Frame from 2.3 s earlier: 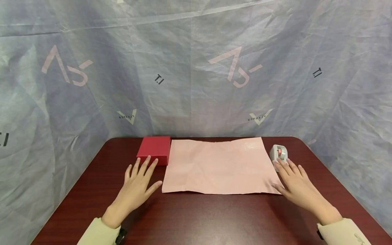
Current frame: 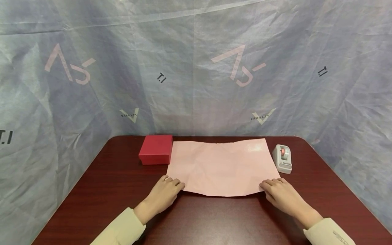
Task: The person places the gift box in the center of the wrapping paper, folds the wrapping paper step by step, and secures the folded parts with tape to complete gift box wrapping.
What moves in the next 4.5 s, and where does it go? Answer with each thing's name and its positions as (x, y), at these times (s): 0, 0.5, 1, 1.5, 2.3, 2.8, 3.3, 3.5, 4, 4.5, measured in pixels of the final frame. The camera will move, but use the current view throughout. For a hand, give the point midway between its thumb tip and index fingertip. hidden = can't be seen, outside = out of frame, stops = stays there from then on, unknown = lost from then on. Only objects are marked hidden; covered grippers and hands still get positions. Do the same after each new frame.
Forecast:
pink wrapping paper: (222, 167) (222, 175) (223, 180) (224, 180) (224, 186) stops
left hand: (180, 189) (177, 198) (177, 205) (178, 203) (178, 211) (178, 191) (167, 168) (163, 163) (152, 155) (148, 155)
right hand: (265, 190) (267, 198) (268, 206) (273, 210) (270, 209) (259, 182) (228, 160) (216, 157) (191, 152) (176, 153)

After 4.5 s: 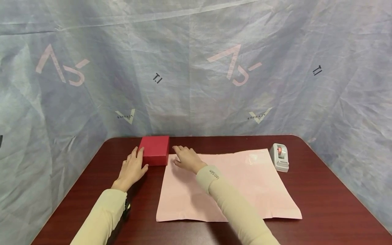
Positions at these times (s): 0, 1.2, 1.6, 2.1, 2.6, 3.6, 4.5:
red gift box: (154, 150) (152, 152) (152, 152) (152, 152) (159, 147) (197, 155) (225, 169)
left hand: (145, 156) (141, 157) (140, 157) (141, 156) (148, 152) (187, 161) (212, 174)
right hand: (173, 153) (163, 155) (163, 155) (163, 155) (170, 150) (210, 161) (239, 176)

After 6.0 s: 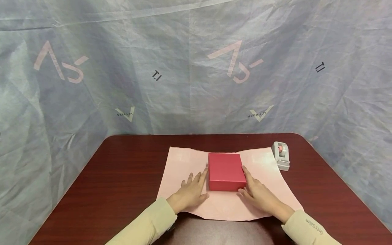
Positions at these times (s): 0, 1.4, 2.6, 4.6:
pink wrapping paper: (225, 187) (203, 186) stops
red gift box: (226, 171) (202, 167) stops
left hand: (208, 182) (189, 175) (194, 171) (193, 172)
right hand: (241, 179) (218, 171) (262, 168) (227, 161)

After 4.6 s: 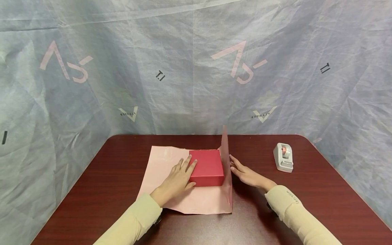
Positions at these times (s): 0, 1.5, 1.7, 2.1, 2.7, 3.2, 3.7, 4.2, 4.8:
right hand: (230, 162) (220, 150) (220, 150) (220, 148) (218, 147) (219, 149) (220, 157) (220, 158) unknown

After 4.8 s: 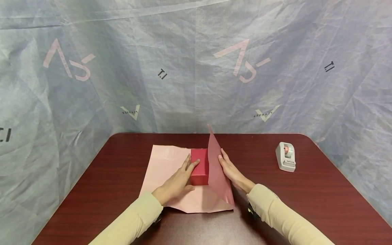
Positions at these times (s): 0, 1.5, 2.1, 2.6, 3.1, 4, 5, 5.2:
left hand: (198, 174) (193, 171) (201, 163) stops

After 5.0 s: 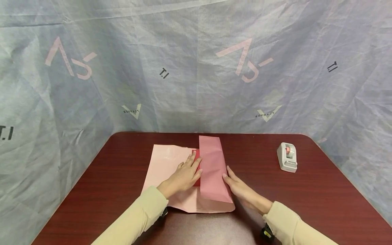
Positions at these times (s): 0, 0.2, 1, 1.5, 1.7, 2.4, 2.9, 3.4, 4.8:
left hand: (202, 163) (202, 163) (197, 163) (154, 160) (146, 166) unknown
right hand: (225, 171) (224, 162) (216, 157) unknown

